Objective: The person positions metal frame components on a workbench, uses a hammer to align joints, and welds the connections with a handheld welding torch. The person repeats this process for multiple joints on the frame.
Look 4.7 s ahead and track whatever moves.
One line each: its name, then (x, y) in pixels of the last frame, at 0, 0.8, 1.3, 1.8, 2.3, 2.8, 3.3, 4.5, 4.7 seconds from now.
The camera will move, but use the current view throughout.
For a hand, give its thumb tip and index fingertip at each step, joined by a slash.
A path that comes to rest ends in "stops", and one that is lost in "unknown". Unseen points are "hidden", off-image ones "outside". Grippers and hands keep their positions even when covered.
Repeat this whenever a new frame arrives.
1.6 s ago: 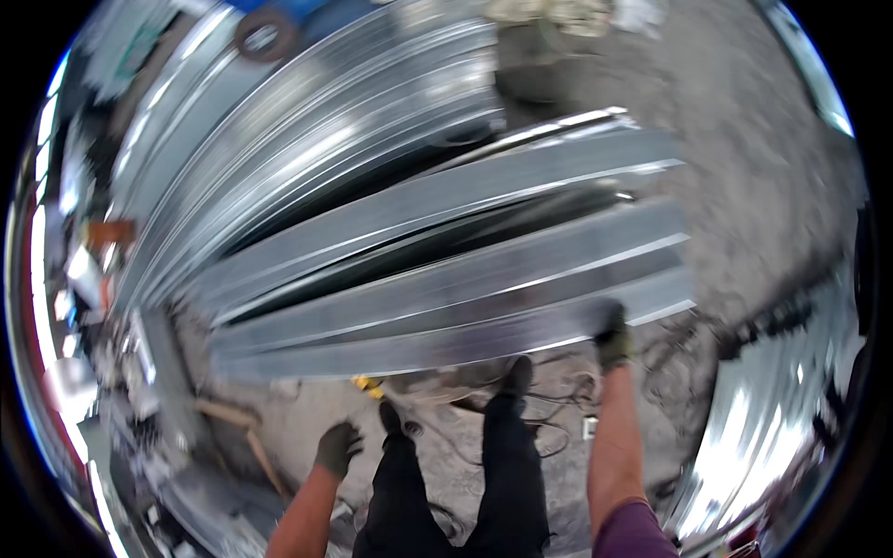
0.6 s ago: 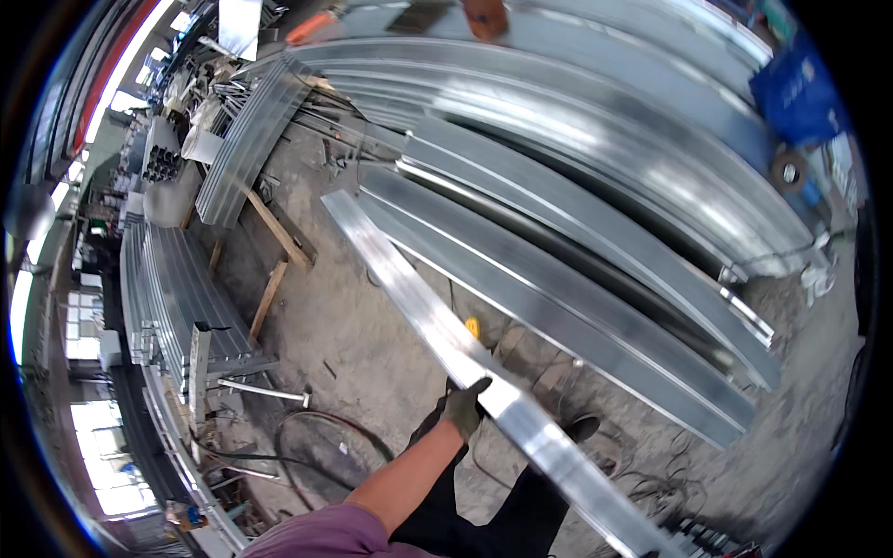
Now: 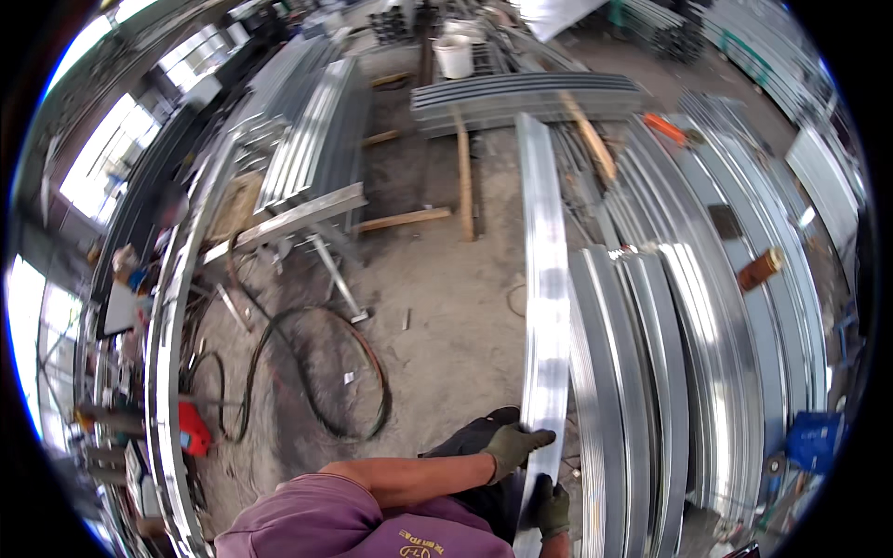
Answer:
long galvanized steel rail: (550, 412) (487, 448) (377, 420) (287, 411) (242, 415) (223, 429) (203, 424) (235, 412) (232, 412)
long galvanized steel rail: (534, 412) (438, 469) (318, 446) (242, 431) (205, 430) (197, 448) (196, 444) (201, 420) (196, 416)
left hand: (553, 435)/(539, 442) (439, 494)/(455, 491) (310, 450)/(331, 450) (233, 419)/(244, 414) (194, 412)/(200, 406) (190, 433)/(192, 428) (191, 437)/(192, 433) (196, 465)/(200, 456) (191, 461)/(195, 454)
right hand: (545, 477)/(543, 492) (484, 518)/(491, 521) (365, 468)/(383, 474) (268, 414)/(287, 419) (207, 389)/(222, 385) (182, 396)/(190, 392) (170, 418)/(171, 411) (190, 426)/(192, 427) (188, 417)/(189, 420)

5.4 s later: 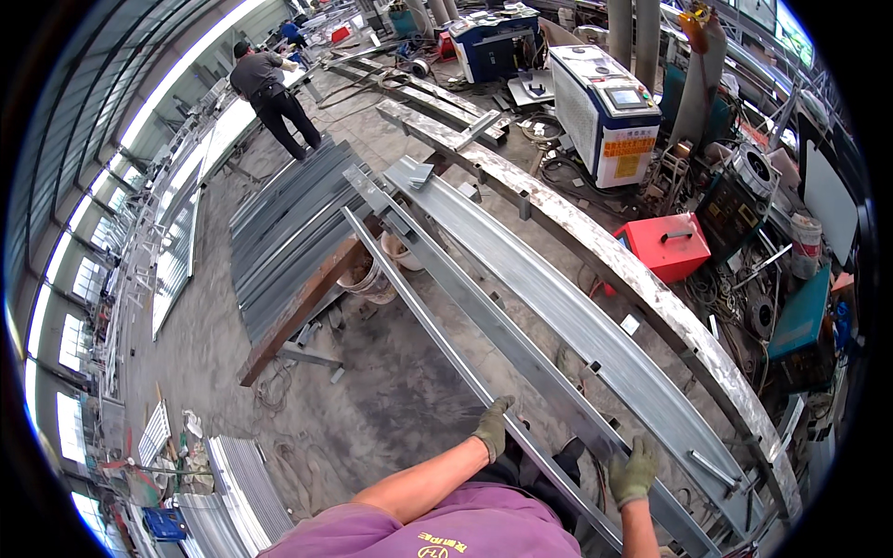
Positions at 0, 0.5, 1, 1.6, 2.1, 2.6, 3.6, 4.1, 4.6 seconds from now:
long galvanized steel rail: (579, 418) (564, 409) (564, 409) (581, 422) (588, 422) (610, 436) (665, 475) (660, 479) (668, 496)
long galvanized steel rail: (523, 438) (536, 424) (574, 436) (580, 439) (592, 445) (614, 466) (658, 511) (645, 502) (648, 512)
left hand: (510, 397)/(516, 403) (526, 383)/(534, 390) (515, 357)/(528, 370) (509, 347)/(516, 361) (528, 396)/(529, 381) (604, 449)/(621, 428) (661, 498)/(679, 480) (661, 496)/(667, 486) (664, 508)/(675, 499)
right hand: (616, 458)/(638, 437) (596, 510)/(608, 497) (603, 486)/(606, 476) (601, 474)/(603, 469) (598, 470)/(600, 466) (597, 519)/(603, 514) outside outside outside

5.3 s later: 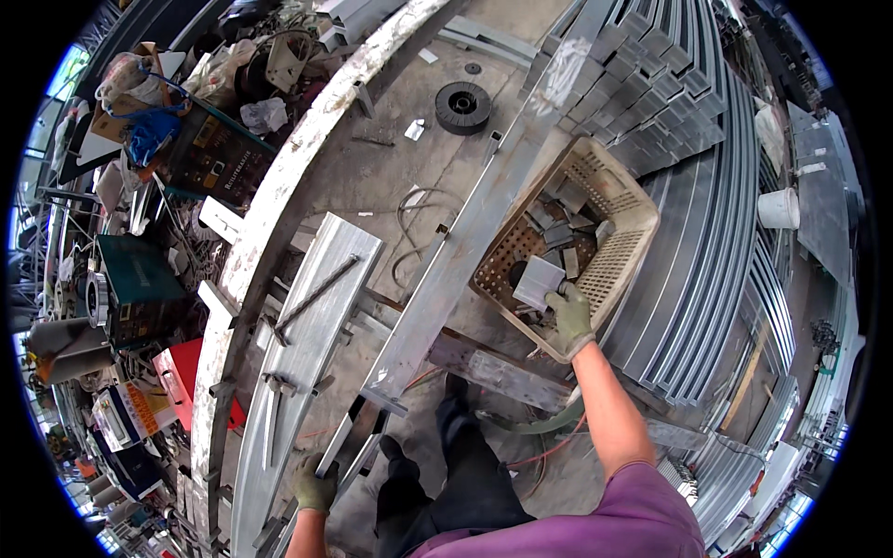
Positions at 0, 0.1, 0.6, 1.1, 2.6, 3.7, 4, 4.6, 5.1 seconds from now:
long galvanized steel rail: (303, 505) (305, 503) (290, 518) (290, 518) (301, 505) stops
long galvanized steel rail: (329, 508) (330, 506) (300, 536) (300, 536) (320, 516) stops
small square metal bracket: (539, 282) (539, 296) (433, 480) (376, 536) (368, 406) (370, 399) (367, 410) stops
left hand: (335, 468)/(324, 460) (336, 464)/(325, 456) (353, 474)/(315, 445) (396, 521)/(391, 503) (348, 459)/(339, 443) (347, 458)/(339, 445) (345, 465)/(338, 447) (349, 471)/(338, 449) (352, 474)/(339, 450)
right hand: (545, 296)/(543, 293) (550, 305)/(548, 300) (462, 469)/(450, 460) (402, 531)/(391, 505) (379, 400)/(388, 382) (388, 399)/(399, 384) (382, 410)/(389, 386) (388, 421)/(390, 392) (391, 420)/(392, 394)

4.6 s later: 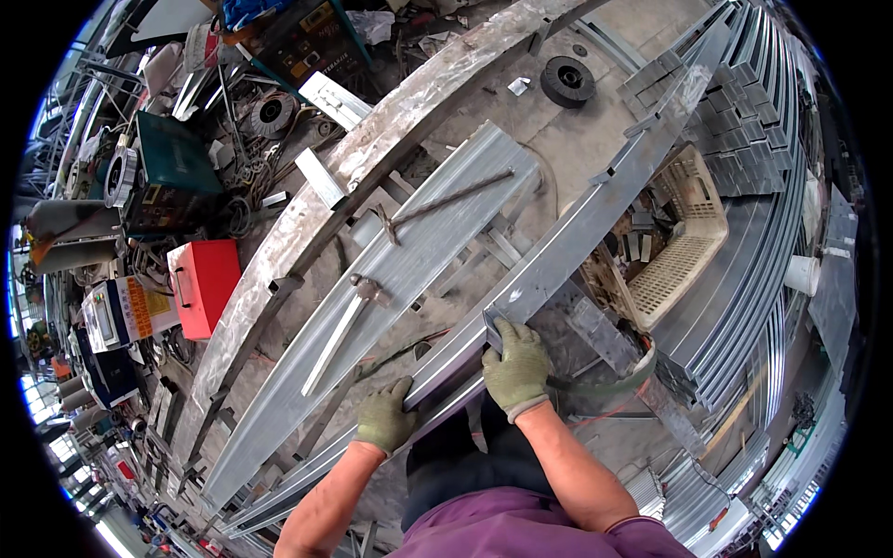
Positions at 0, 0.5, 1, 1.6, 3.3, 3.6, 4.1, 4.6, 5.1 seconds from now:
long galvanized steel rail: (356, 439) (357, 439) (359, 437) (357, 438) (366, 426) (372, 429) stops
long galvanized steel rail: (366, 460) (370, 460) (370, 460) (369, 460) (382, 447) (388, 444) (380, 445) stops
left hand: (417, 407)/(409, 379) (419, 411)/(410, 380) (415, 417)/(409, 386) (418, 408)/(410, 380) (419, 383)/(406, 360) (428, 382)/(417, 362) (436, 384)/(421, 366) (439, 382)/(428, 361) (436, 380)/(426, 358)
right hand: (493, 352)/(500, 321) (498, 351)/(504, 323) (498, 354)/(504, 323) (492, 349)/(501, 322) (444, 373)/(460, 372) (460, 367)/(472, 375) (492, 342)/(496, 309) (494, 341)/(499, 310) (496, 334)/(499, 312)

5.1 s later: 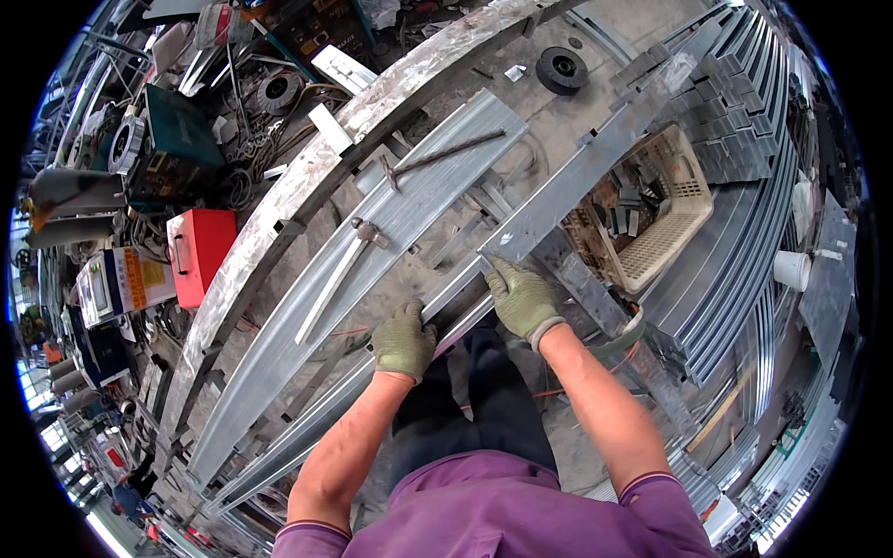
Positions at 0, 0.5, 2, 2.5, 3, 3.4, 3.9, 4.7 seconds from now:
long galvanized steel rail: (363, 371) (368, 369) (375, 361) (371, 361) (375, 360) (378, 360) stops
long galvanized steel rail: (374, 392) (381, 391) (387, 385) (383, 382) (387, 380) stops
left hand: (429, 327)/(420, 305) (438, 327)/(429, 306) (440, 322)/(430, 305) (447, 315)/(431, 277) (486, 323)/(489, 273) (480, 323)/(490, 277) (482, 321)/(495, 279) (474, 331)/(484, 288)
right hand: (489, 275)/(491, 259) (494, 272)/(506, 263) (489, 279)/(507, 272) (493, 271)/(491, 270) (494, 273)/(491, 270) (502, 279)/(489, 268) (497, 272)/(478, 254) (522, 311)/(524, 294)

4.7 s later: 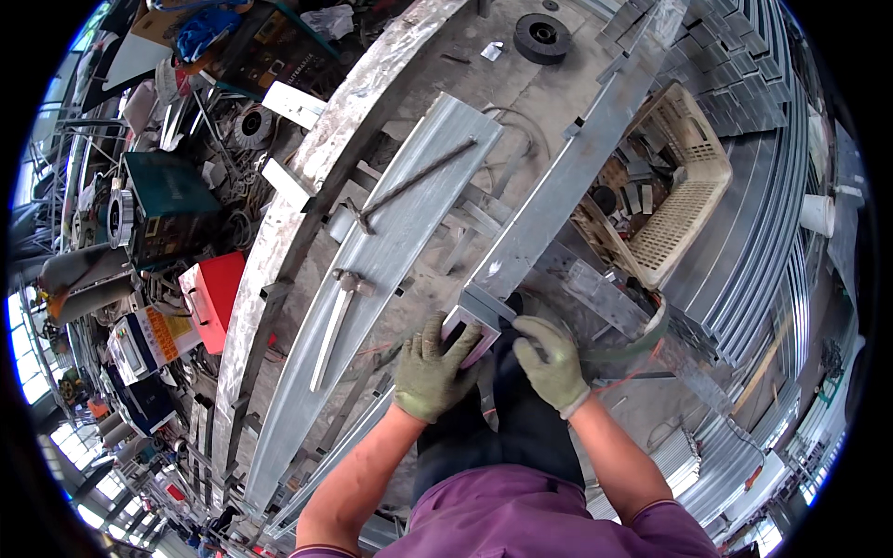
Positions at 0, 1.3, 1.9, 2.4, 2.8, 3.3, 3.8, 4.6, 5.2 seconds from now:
long galvanized steel rail: (380, 407) (384, 406) (386, 402) (387, 391) (389, 393) (386, 385) (392, 390) (384, 398) (386, 399)
long galvanized steel rail: (392, 425) (406, 424) (405, 416) (404, 407) (406, 408) (402, 402) (409, 405) (400, 414) (402, 417)
handheld welding torch with hose: hidden (659, 305) (746, 289) (746, 424) (717, 447) (574, 410) (581, 394) (547, 388) (528, 389)
left hand: (474, 366)/(475, 326) (457, 368)/(461, 327) (468, 355)/(470, 315) (476, 348)/(477, 305) (484, 347)/(483, 302) (486, 350)/(486, 304) (477, 356)/(476, 313) (476, 357)/(477, 316) (486, 356)/(483, 314)
right hand: (520, 342)/(521, 323) (641, 295)/(645, 300) (722, 376)/(720, 366) (697, 427)/(702, 412) (651, 437)/(694, 412) (534, 441)/(546, 419) (549, 425)/(558, 407) (529, 425)/(533, 405) (503, 426)/(509, 403)

